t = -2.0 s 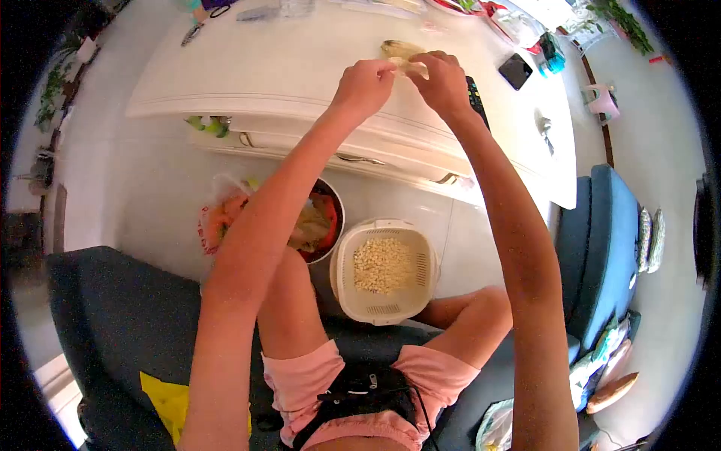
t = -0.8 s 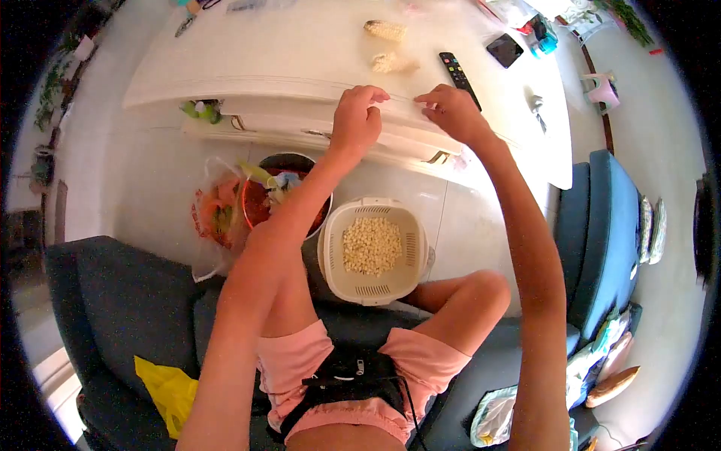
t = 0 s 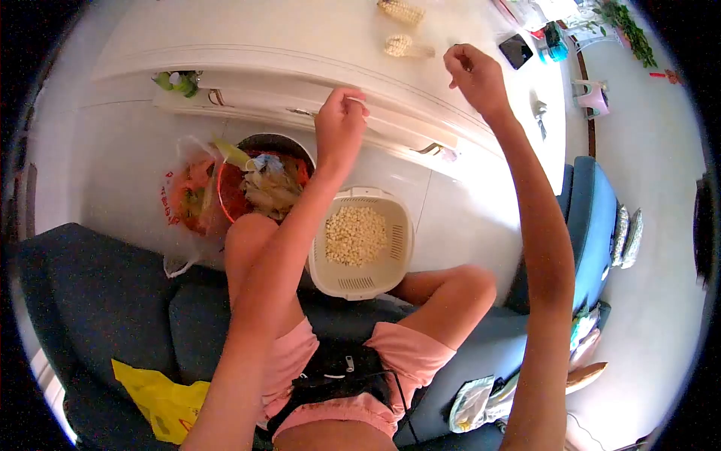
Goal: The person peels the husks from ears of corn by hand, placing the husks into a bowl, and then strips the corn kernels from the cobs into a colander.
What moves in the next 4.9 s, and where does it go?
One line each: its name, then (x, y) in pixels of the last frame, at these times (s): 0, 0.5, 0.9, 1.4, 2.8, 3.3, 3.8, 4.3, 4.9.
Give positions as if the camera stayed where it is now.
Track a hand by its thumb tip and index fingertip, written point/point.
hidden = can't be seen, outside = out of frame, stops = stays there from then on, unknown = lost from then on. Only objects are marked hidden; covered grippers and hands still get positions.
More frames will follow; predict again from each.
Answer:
left hand: (352, 102)/(362, 98) (408, 99)/(403, 88) (409, 82)/(406, 74) (416, 83)/(407, 72) (417, 68)/(422, 58) (274, 121)/(267, 114) (253, 187)/(257, 186) (264, 190)/(262, 204) (229, 191)/(229, 185)
right hand: (446, 59)/(446, 60) (476, 77)/(474, 78) (505, 99)/(499, 99) (507, 105)/(499, 103) (498, 118)/(490, 119) (414, 124)/(409, 128) (282, 184)/(280, 181) (272, 188)/(287, 183) (281, 192)/(291, 192)

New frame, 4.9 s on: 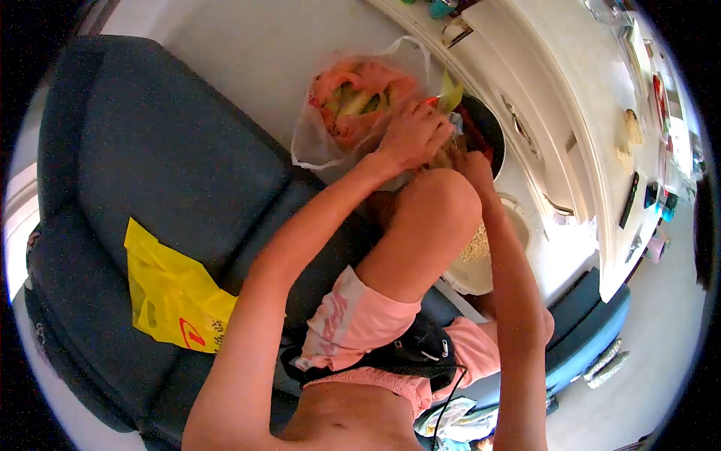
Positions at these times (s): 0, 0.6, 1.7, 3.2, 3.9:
left hand: (445, 132)/(440, 124) (351, 113)/(349, 112) (381, 122)/(377, 121) (393, 102)/(390, 101) (403, 102)/(395, 98)
right hand: (454, 158)/(459, 164) (450, 138)/(452, 149) (441, 112)/(437, 120) (441, 111)/(434, 115) (438, 111)/(435, 126)

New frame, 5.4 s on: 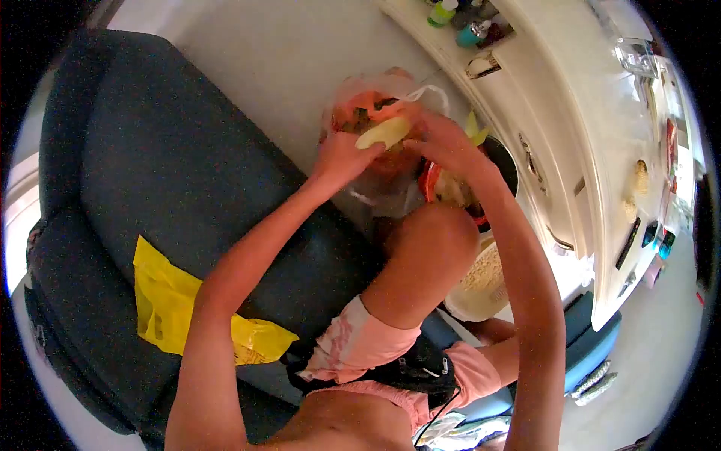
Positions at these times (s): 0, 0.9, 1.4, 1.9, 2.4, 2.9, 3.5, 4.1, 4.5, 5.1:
ear of corn: (383, 134) (373, 145) (378, 152) (391, 145) (523, 163) (518, 218) (498, 196) (485, 182) (488, 196) (494, 202)
pink translucent plastic bag: (374, 122) (370, 118) (370, 118) (388, 127) stops
left hand: (379, 148)/(363, 150) (366, 149)/(361, 133) (369, 155)/(365, 137) (386, 159)/(384, 136) (494, 190)/(507, 147) (524, 254)/(532, 225) (538, 196)/(516, 186) (525, 158)/(497, 151) (525, 167)/(506, 163) (526, 186)/(515, 187)
right hand: (408, 138)/(404, 121) (385, 163)/(373, 126) (390, 162)/(383, 133) (395, 167)/(386, 127) (545, 198)/(542, 179) (566, 236)/(565, 212) (553, 213)/(542, 203) (506, 203)/(504, 194) (500, 200)/(500, 194) (547, 192)/(531, 178)

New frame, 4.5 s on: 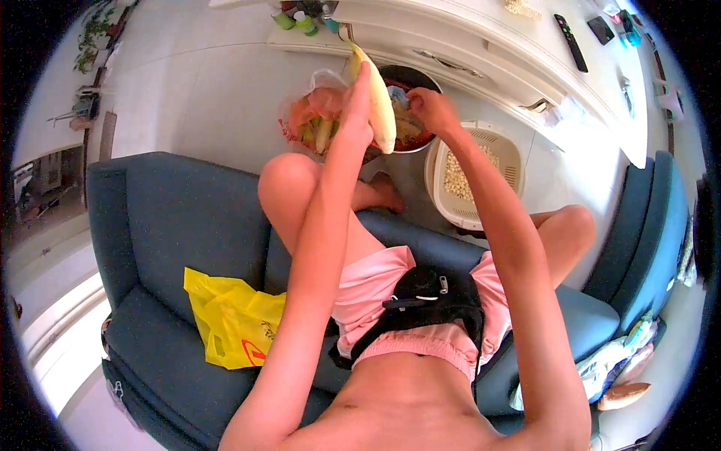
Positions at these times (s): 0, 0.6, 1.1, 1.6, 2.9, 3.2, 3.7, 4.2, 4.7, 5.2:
ear of corn: (379, 104) (389, 104) (388, 101) (400, 114) (394, 115) (394, 113) (398, 108) (402, 113) (397, 107) (402, 103)
left hand: (362, 62)/(372, 73) (383, 71)/(393, 81) (397, 73)/(389, 77) (392, 81)/(397, 76) (372, 65)/(392, 73) (375, 65)/(395, 74) (379, 64)/(393, 70) (378, 65)/(392, 73) (370, 65)/(389, 70) (393, 61)/(409, 72)
right hand: (413, 103)/(412, 100) (401, 60)/(393, 64) (400, 60)/(404, 66) (399, 63)/(404, 67) (393, 67)/(388, 73) (397, 69)/(393, 74) (386, 68)/(395, 74) (388, 63)/(398, 74) (407, 63)/(403, 70) (413, 59)/(413, 68)

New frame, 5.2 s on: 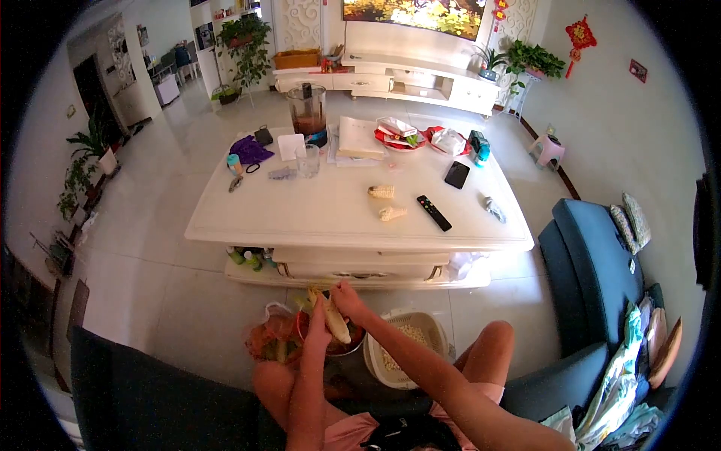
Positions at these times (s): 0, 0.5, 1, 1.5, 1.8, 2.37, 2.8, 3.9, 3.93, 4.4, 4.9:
ear of corn: (332, 318) (320, 316) (317, 311) (316, 301) (317, 302) (321, 300) (319, 302) (330, 296) (331, 296) (320, 296) (316, 299)
corn husk: hidden (341, 317) (340, 330) (340, 328) (357, 346) (364, 349) (360, 354) (363, 350) (363, 350) (357, 359) (361, 355)
left hand: (319, 292)/(332, 294) (302, 295)/(309, 306) (296, 289)/(305, 297) (303, 276)/(312, 284) (306, 280)/(314, 286) (319, 276)/(320, 286) (307, 276)/(315, 286) (337, 279)/(335, 284) (337, 279)/(335, 284) (324, 284)/(323, 288) (314, 282)/(314, 288)
right hand: (331, 285)/(333, 291) (329, 312)/(340, 312) (337, 331)/(348, 330) (344, 330)/(356, 335) (326, 332)/(338, 328) (322, 332)/(330, 334) (322, 330)/(327, 334) (333, 329)/(334, 330) stops

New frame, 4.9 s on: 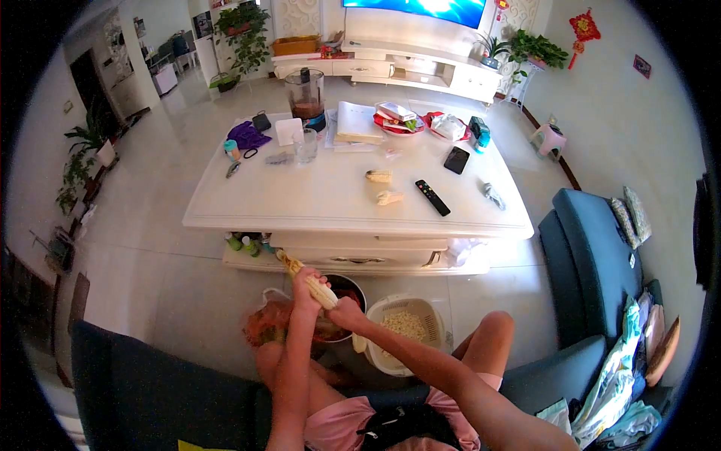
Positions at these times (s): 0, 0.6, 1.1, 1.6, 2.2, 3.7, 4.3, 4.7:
ear of corn: (312, 284) (318, 289) (317, 286) (300, 284) (299, 285) (329, 272) stops
corn husk: (358, 342) (328, 325) (328, 324) (343, 312) (342, 295) (332, 321) stops
left hand: (310, 267)/(310, 273) (315, 267)/(316, 272) (315, 265)/(315, 270) (294, 261)/(298, 268) (287, 259)/(293, 268) (311, 260)/(314, 263) stops
right hand: (327, 313)/(334, 312) (335, 317)/(341, 315) (340, 318)/(341, 314) (355, 291)/(358, 301) (360, 268)/(352, 279) (329, 287)/(333, 279) (333, 291)/(340, 287) (335, 288)/(339, 285)

